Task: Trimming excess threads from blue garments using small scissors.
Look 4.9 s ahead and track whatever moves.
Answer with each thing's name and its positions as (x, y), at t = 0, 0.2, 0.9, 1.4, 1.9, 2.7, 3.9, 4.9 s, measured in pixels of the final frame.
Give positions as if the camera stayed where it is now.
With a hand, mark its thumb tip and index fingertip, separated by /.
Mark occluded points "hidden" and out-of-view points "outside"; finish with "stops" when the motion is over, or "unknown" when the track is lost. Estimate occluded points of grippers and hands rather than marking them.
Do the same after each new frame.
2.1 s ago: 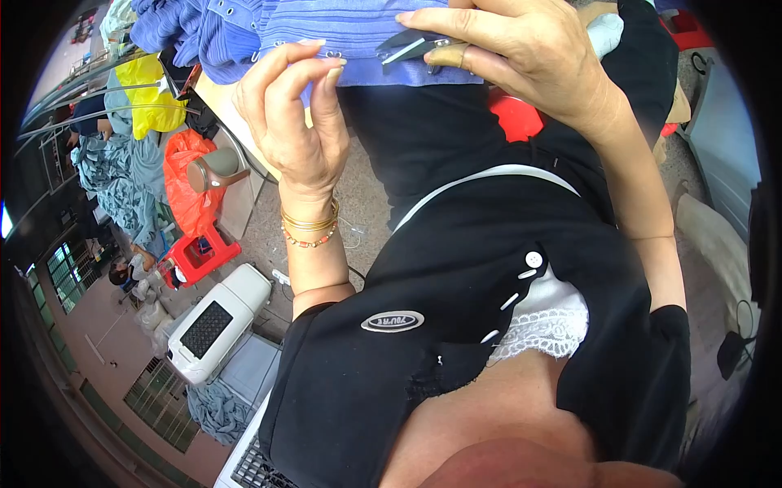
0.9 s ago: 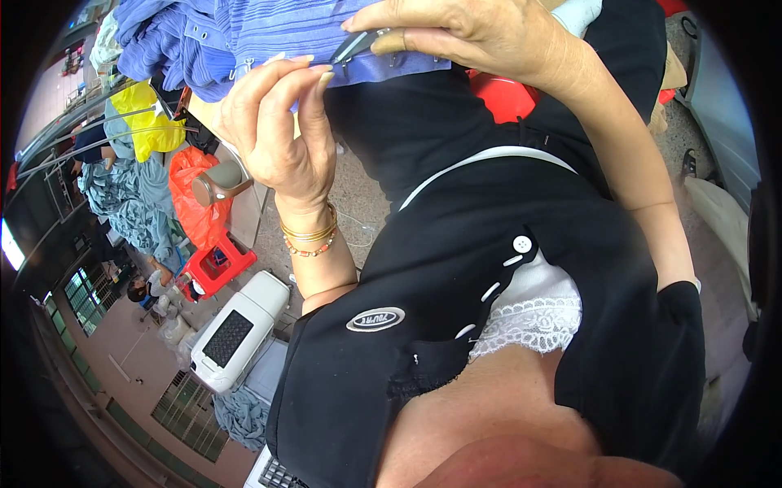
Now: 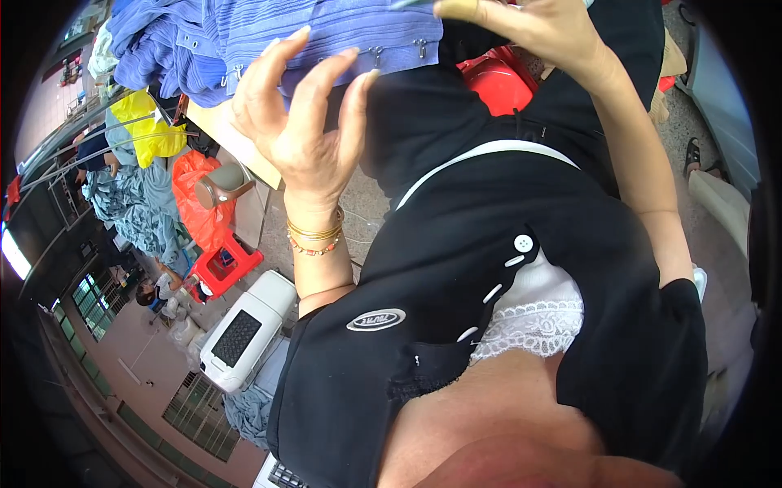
small black thread scissors: (418, 4) (420, 33) (402, 47) (404, 43) (402, 44) (458, 39) outside outside
blue ribbed garment: (330, 27) (339, 27) (331, 30) (331, 28) (335, 25) outside outside outside
left hand: (366, 77)/(351, 61) (355, 72)/(350, 58) (355, 72)/(348, 61) (357, 68)/(349, 60) (355, 68)/(347, 58) (386, 48)/(384, 42) (378, 68)/(397, 38) outside
right hand: (440, 16)/outside (441, 49)/(418, 3) (420, 61)/(400, 19) (422, 57)/(402, 15) (422, 55)/(406, 21) (472, 51)/(459, 13) outside outside

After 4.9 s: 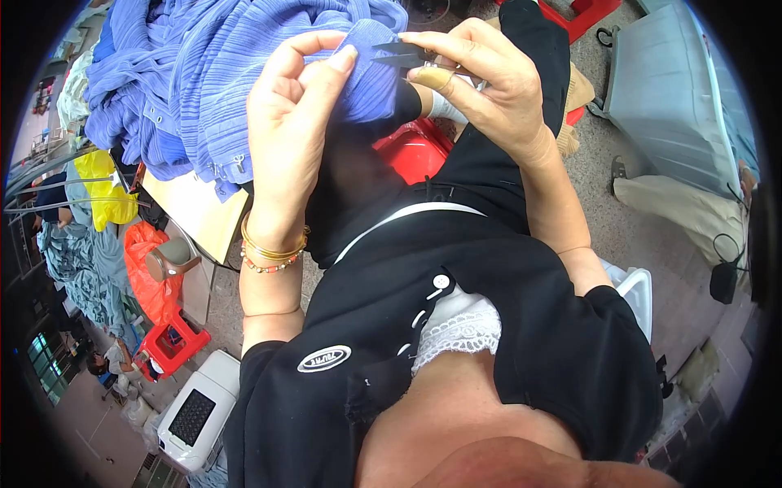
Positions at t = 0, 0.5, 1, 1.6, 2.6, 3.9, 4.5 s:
small black thread scissors: (409, 55) (427, 25) outside outside (335, 33) (315, 114) (295, 116)
blue ribbed garment: (281, 24) (334, 78) (336, 63) (311, 60) (262, 100) (260, 106) hidden
left hand: (343, 57)/(342, 34) (320, 53)/(331, 21) (280, 127)/(294, 93) (249, 150)/(252, 110) (221, 110)/(234, 97) (228, 137)/(233, 113) unknown
right hand: (415, 79)/(407, 42) (391, 58)/(393, 57) outside outside (315, 81)/(313, 68) (321, 138)/(295, 104) (315, 135)/(282, 105)

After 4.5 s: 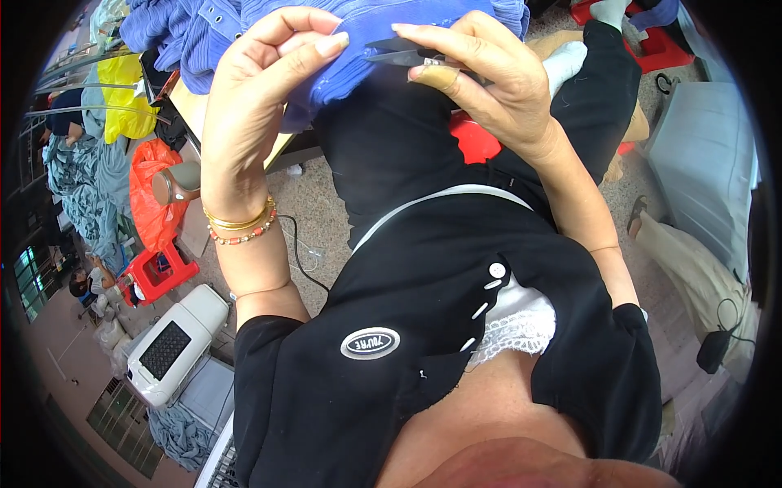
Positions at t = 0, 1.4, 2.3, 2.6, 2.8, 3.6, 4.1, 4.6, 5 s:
small black thread scissors: (407, 52) (407, 53) outside outside outside hidden hidden hidden (737, 180)
blue ribbed garment: hidden (369, 30) (362, 31) (403, 13) (415, 8) outside (643, 72) (676, 170) (656, 134)
right hand: (418, 80)/(399, 35) (421, 76)/(403, 35) outside (592, 5)/outside outside unknown

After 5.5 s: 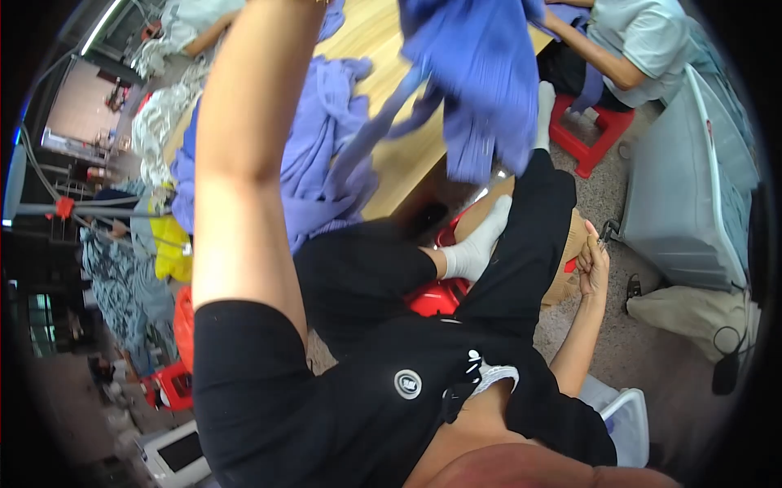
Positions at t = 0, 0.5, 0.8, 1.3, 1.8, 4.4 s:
small black thread scissors: (601, 240) (584, 252) (584, 243) (587, 232) (528, 195) (633, 118)
blue ribbed garment: (477, 67) (417, 53) (434, 27) (462, 39) (462, 39) hidden
blue ribbed garment: (320, 128) (320, 128) (320, 128) (296, 133) (320, 251) (323, 235)
left hand: outside (384, 87)/(374, 79) (436, 101)/(424, 100) (263, 92)/(260, 90) (237, 289)/(243, 274) (212, 247)/(224, 226)
right hand: (593, 239)/(590, 225) (575, 253)/(572, 241) (574, 243)/(570, 232) (575, 230)/(569, 220) (515, 195)/(500, 188) (603, 113)/(617, 123)

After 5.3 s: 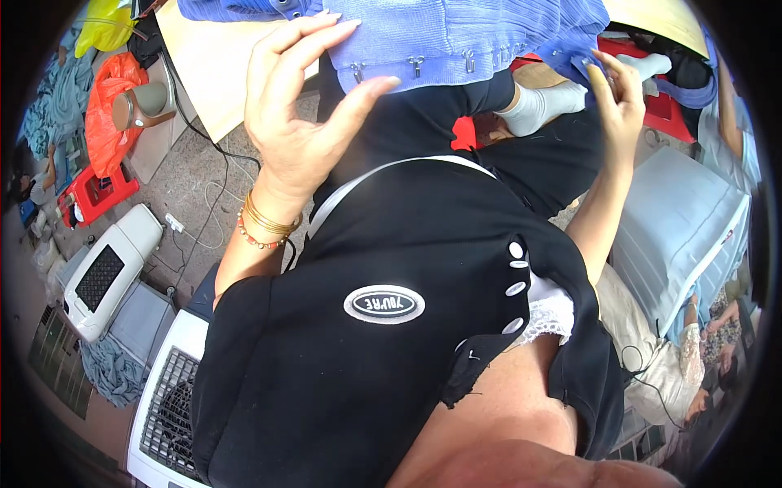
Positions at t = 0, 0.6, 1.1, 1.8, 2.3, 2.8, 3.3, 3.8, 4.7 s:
small black thread scissors: (599, 66) (609, 82) (653, 113) (634, 117) (406, 73) (379, 76) (438, 44) (447, 71) (520, 60)
blue ribbed garment: (446, 37) (453, 34) (473, 36) (427, 38) (382, 34) (377, 26) (376, 37) (399, 28) (397, 21)
left hand: (383, 88)/(349, 31) (371, 68)/(366, 51) (346, 85)/(344, 77) (339, 88)/(340, 75) (351, 88)/(347, 78) (354, 89)/(352, 83) (344, 92)/(341, 81) (370, 78)/(365, 66) (333, 41)/outside
right hand: (588, 69)/(597, 53) (584, 73)/(604, 56) (663, 124)/(657, 107) (625, 127)/(635, 110) (428, 109)/(402, 33) (411, 107)/(388, 48) (459, 80)/(446, 2) (458, 94)/(446, 32) (504, 77)/(519, 31)

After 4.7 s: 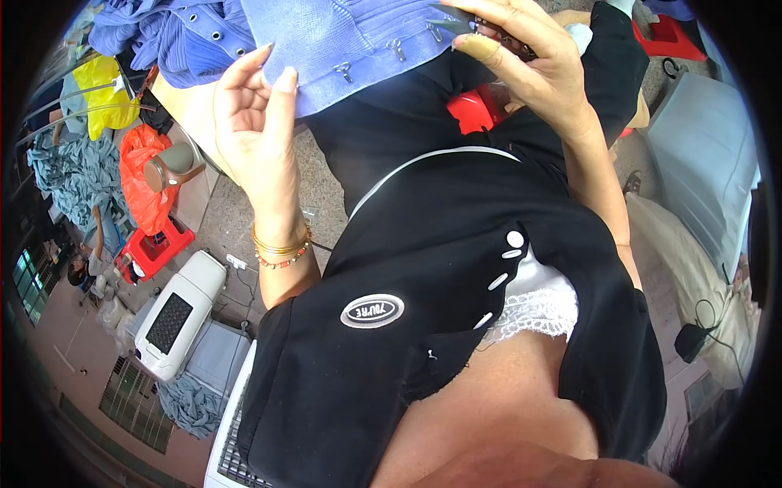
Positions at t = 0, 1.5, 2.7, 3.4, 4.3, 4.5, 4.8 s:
small black thread scissors: (462, 24) (377, 60) (488, 5) (446, 43) (410, 44) (465, 24) (450, 38)
blue ribbed garment: (342, 37) (328, 39) (365, 30) (369, 17) (347, 3) (332, 16) (316, 27)
left hand: (293, 76)/(259, 48) (328, 87)/(320, 68) (367, 76)/(339, 42) (375, 60)/(354, 25) (362, 50)/(353, 45) (310, 59)/(273, 42) (243, 69)/(227, 59)
right hand: (457, 48)/outside (403, 78)/(370, 33) (468, 25)/outside (450, 64)/(437, 20) (421, 54)/(420, 24) (458, 43)/outside (448, 63)/(439, 15)

